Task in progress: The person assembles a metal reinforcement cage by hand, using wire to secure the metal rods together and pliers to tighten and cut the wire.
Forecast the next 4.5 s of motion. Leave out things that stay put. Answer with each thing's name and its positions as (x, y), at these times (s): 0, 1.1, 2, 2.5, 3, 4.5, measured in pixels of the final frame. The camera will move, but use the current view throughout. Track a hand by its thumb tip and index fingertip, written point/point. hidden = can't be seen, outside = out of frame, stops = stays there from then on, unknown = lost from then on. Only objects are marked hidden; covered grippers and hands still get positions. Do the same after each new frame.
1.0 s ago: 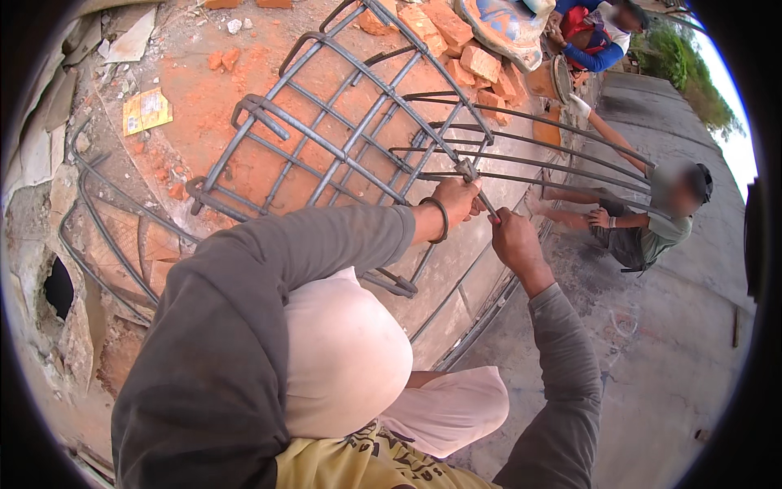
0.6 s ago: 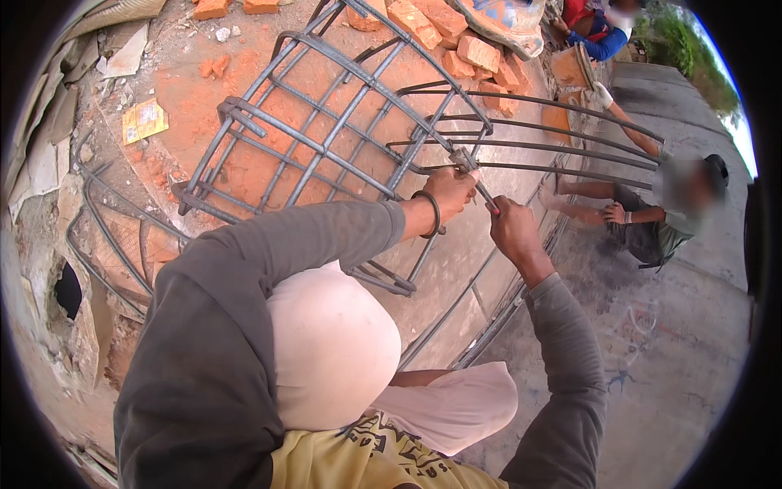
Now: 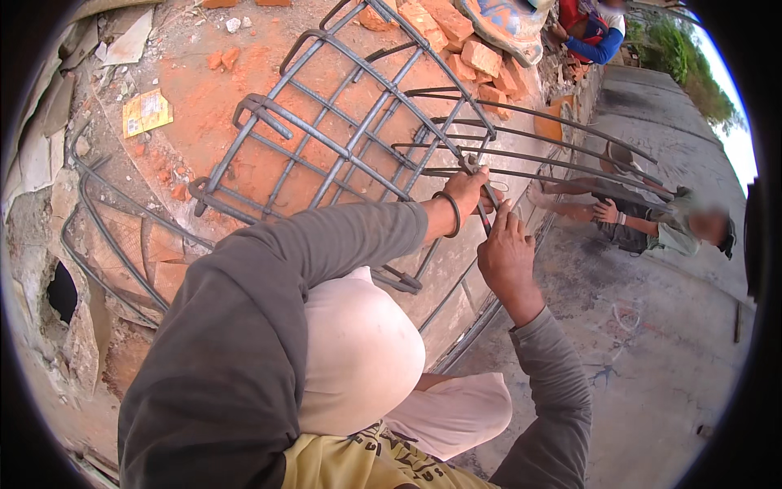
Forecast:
left hand: (486, 165)/(489, 183) (472, 159)/(487, 181) (484, 168)/(481, 188) (494, 181)/(488, 187) (486, 169)/(488, 190) (482, 175)/(479, 185)
right hand: (494, 241)/(511, 204) (501, 228)/(515, 198) (477, 228)/(471, 232) (510, 234)/(521, 192) (490, 228)/(476, 243) (495, 232)/(503, 222)

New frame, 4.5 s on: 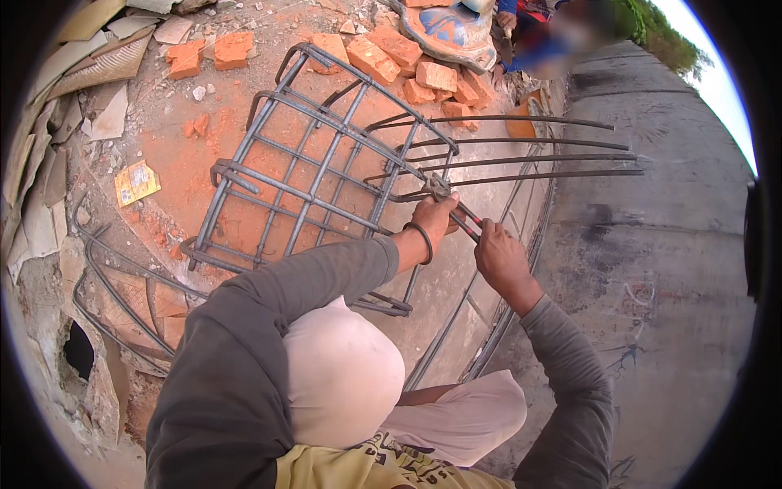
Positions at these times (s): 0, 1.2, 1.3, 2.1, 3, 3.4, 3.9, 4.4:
steel rebar cage with long protruding rods: (328, 183) (328, 183) (328, 183) (363, 206) (435, 209) (428, 212) (432, 218) (404, 208)
long-handled wire-cutting pliers: (464, 219) (448, 244) (448, 246) (396, 270) (402, 281) stops
left hand: (454, 192)/(454, 201) (456, 196)/(452, 209) (458, 198)/(453, 213) (507, 146)/(490, 142) (585, 117)/(576, 104) (590, 99)/(562, 88) (594, 109)/(585, 91) (595, 108)/(584, 93)
right hand: (478, 244)/(484, 232) (454, 253)/(439, 267) (455, 258)/(439, 272) (385, 277)/(374, 278) (618, 145)/(600, 119) (622, 136)/(594, 124) (611, 176)/(601, 162) (524, 156)/(532, 125)

